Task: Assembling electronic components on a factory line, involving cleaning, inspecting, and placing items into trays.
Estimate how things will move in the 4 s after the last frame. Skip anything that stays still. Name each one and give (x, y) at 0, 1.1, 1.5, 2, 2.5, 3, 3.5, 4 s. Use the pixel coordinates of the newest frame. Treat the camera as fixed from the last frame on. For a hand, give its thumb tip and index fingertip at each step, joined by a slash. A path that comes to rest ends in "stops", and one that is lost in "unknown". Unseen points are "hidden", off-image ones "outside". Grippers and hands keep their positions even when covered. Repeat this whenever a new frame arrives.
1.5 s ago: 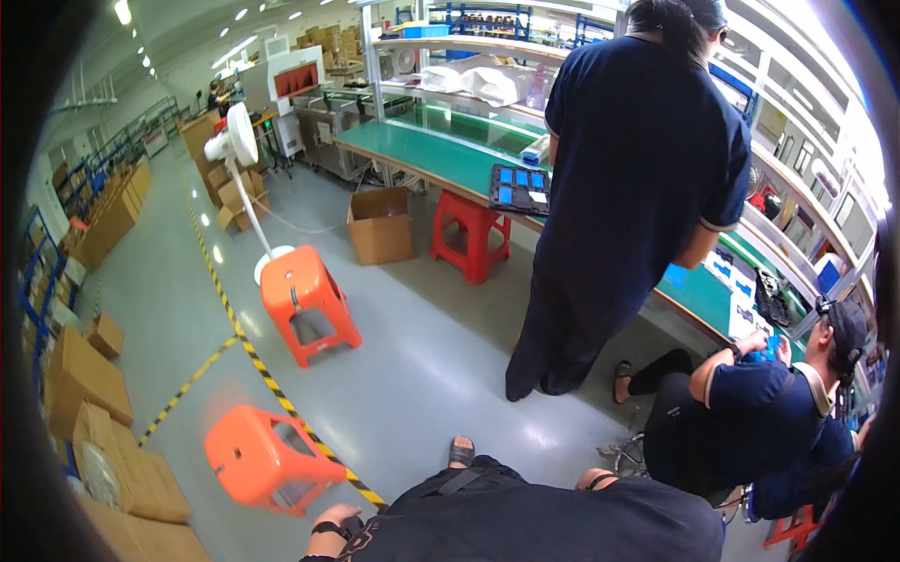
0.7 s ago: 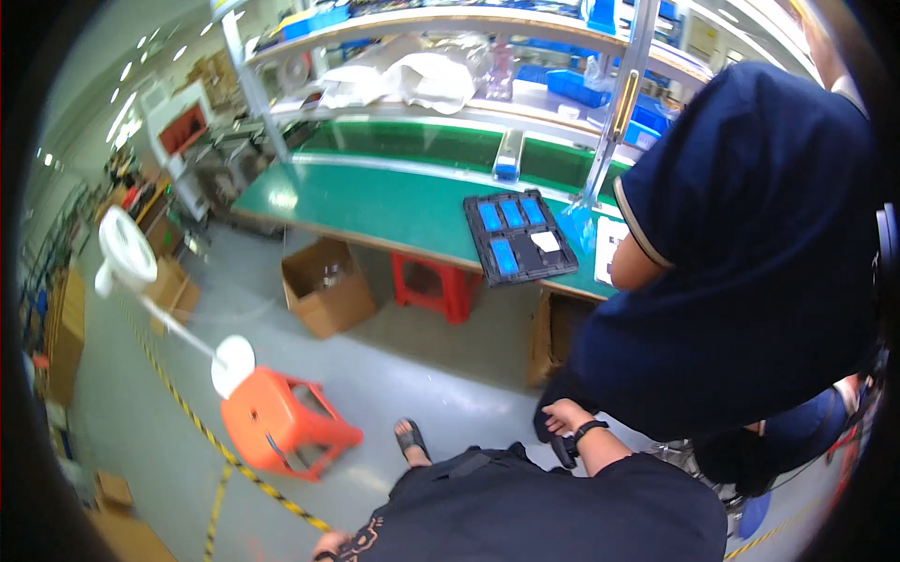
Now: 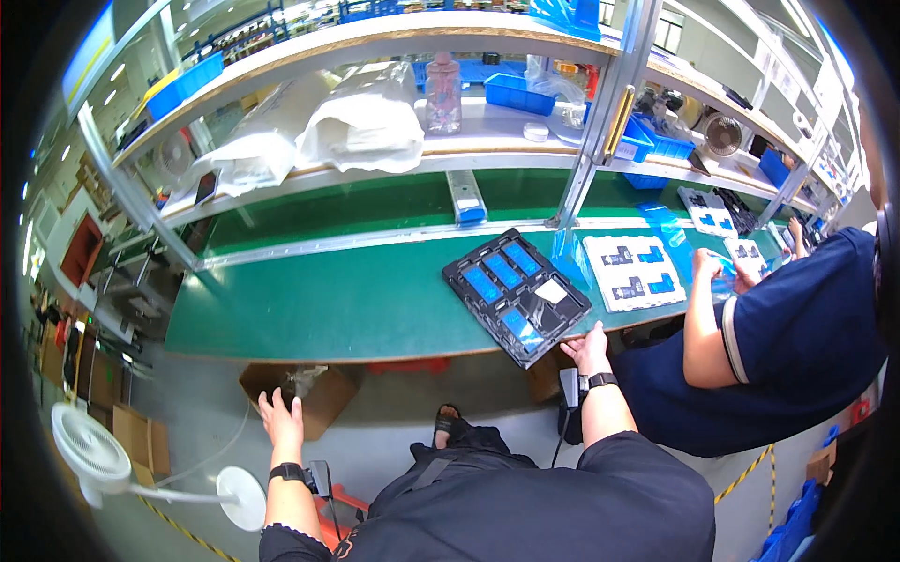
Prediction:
clear pink water bottle: (443, 98) (443, 98) (443, 98) (443, 98) (446, 103) (452, 136) (459, 226) (449, 252)
small pink bottle cap: (443, 56) hidden hidden hidden hidden (469, 114) (428, 208) (401, 230)
left hand: (295, 405)/(275, 393) (306, 320)/(283, 315) (305, 323)/(285, 310) (313, 325)/(293, 309) (311, 324)/(290, 312) (319, 274)/(316, 262) (428, 226)/(435, 193) (385, 236)/(414, 210)
right hand: (600, 319)/(581, 326) (604, 333)/(589, 346) (657, 218)/(622, 232) (343, 139)/(334, 122) (437, 117)/(470, 104) (447, 164)/(475, 141) (443, 282)/(455, 223) (437, 313)/(464, 250)

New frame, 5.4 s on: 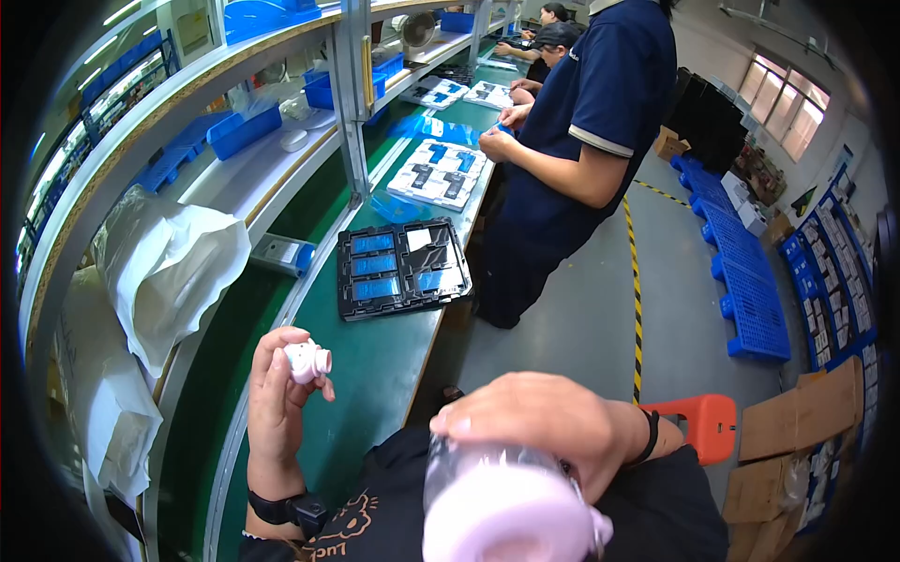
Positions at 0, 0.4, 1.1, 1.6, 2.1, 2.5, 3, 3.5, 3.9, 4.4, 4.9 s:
clear pink water bottle: (503, 495) (444, 398) (447, 407) (444, 408) (441, 409) (446, 407) (465, 391) (438, 331) (304, 190) (291, 234) (240, 154)
small pink bottle cap: (307, 362) (329, 376) (403, 396) (402, 391) (393, 396) (397, 394) (426, 358) (430, 292) (267, 177) (250, 182) (210, 126)
left hand: (276, 351)/(302, 333) (330, 382)/(323, 341) (398, 426)/(415, 374) (408, 415)/(404, 377) (412, 401)/(394, 389) (413, 407)/(403, 380) (443, 369)/(431, 350) (437, 308)/(421, 287) (287, 177)/(264, 184) (266, 181)/(243, 198) (220, 116)/(198, 134)
right hand: (516, 515)/(463, 424) (466, 439)/(445, 373) (466, 443)/(446, 384) unknown

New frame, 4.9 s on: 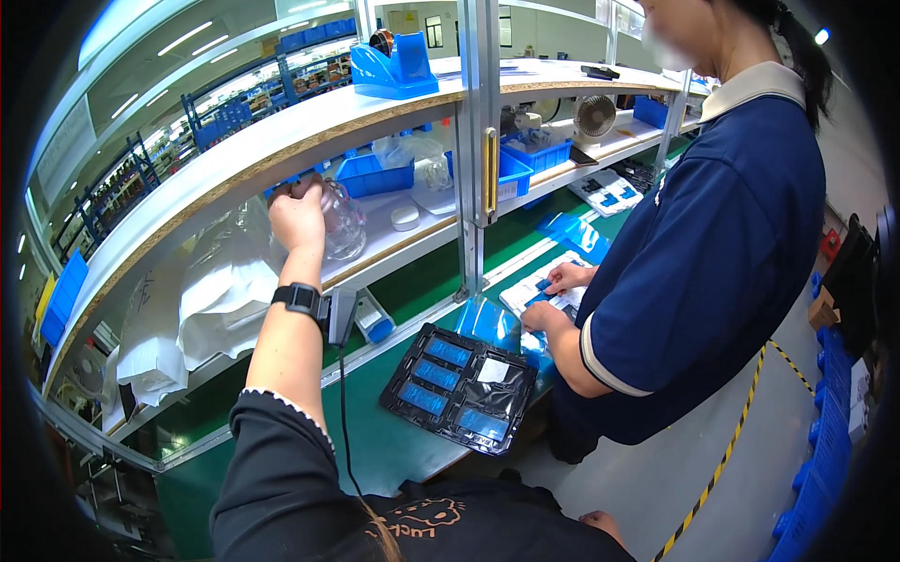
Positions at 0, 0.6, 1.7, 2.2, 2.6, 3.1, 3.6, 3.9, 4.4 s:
left hand: (319, 179)/(301, 185) (326, 183)/(293, 178) (231, 326)/(245, 333) (204, 322)/(232, 328) (217, 325)/(240, 337) (254, 328)/(266, 341) (245, 312)/(265, 322) (253, 318)/(280, 332) (280, 323)/(299, 332)
right hand: (582, 518)/(585, 522) (572, 497)/(583, 488) (264, 470)/(281, 472) (266, 461)/(273, 460) (274, 464)/(262, 453) (288, 460)/(288, 458) (256, 484)/(283, 466) (269, 463)/(285, 467) (272, 472)/(283, 474)

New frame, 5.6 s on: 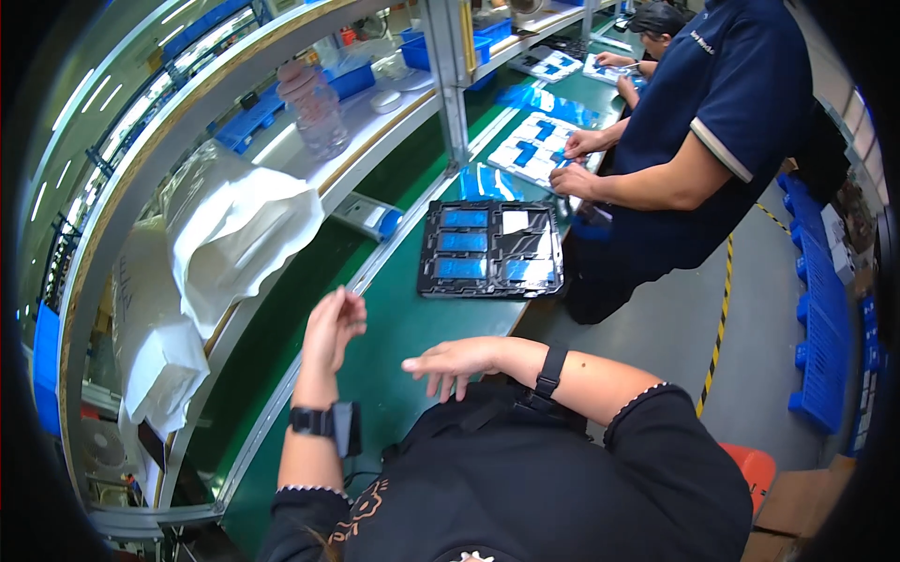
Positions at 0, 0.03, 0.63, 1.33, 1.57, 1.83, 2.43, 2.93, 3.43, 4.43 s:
left hand: (336, 287)/(352, 297) (344, 299)/(358, 311) (335, 387)/(348, 389) (359, 396)/(350, 384) (350, 408)/(333, 384) (350, 411)/(332, 386) (350, 410)/(332, 386) (349, 411)/(332, 387) (350, 410)/(333, 385) (348, 370)/(334, 347)
right hand: (407, 363)/(420, 380) (422, 352)/(435, 368) (477, 237)/(452, 253) (465, 370)/(456, 344) (480, 360)/(467, 324) (475, 377)/(467, 326) stops

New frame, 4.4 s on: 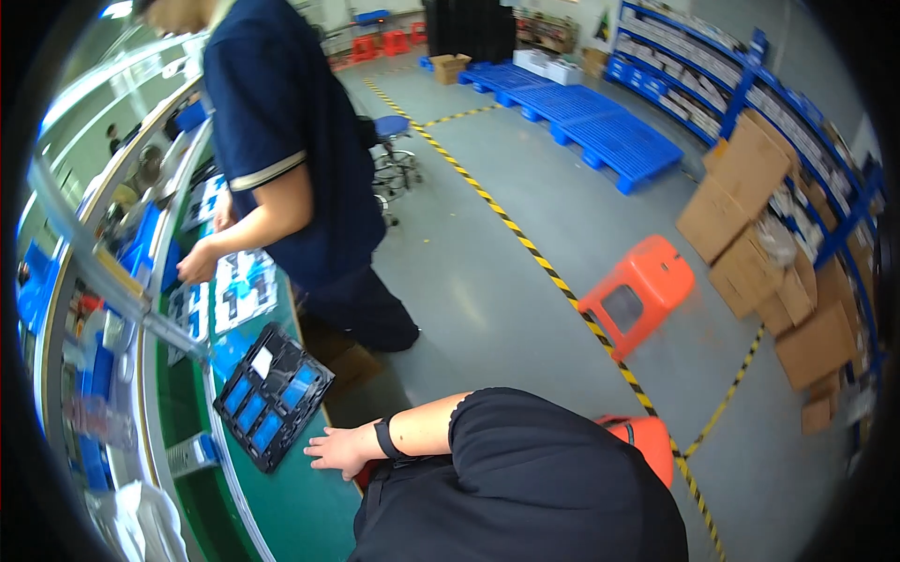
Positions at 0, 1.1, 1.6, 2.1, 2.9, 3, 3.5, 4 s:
left hand: (310, 559)/(286, 555) outside outside outside outside outside outside unknown
right hand: (352, 479)/(315, 466) (372, 474)/(334, 455) (379, 463)/(339, 451) (368, 472)/(333, 461) (382, 462)/(341, 456) stops

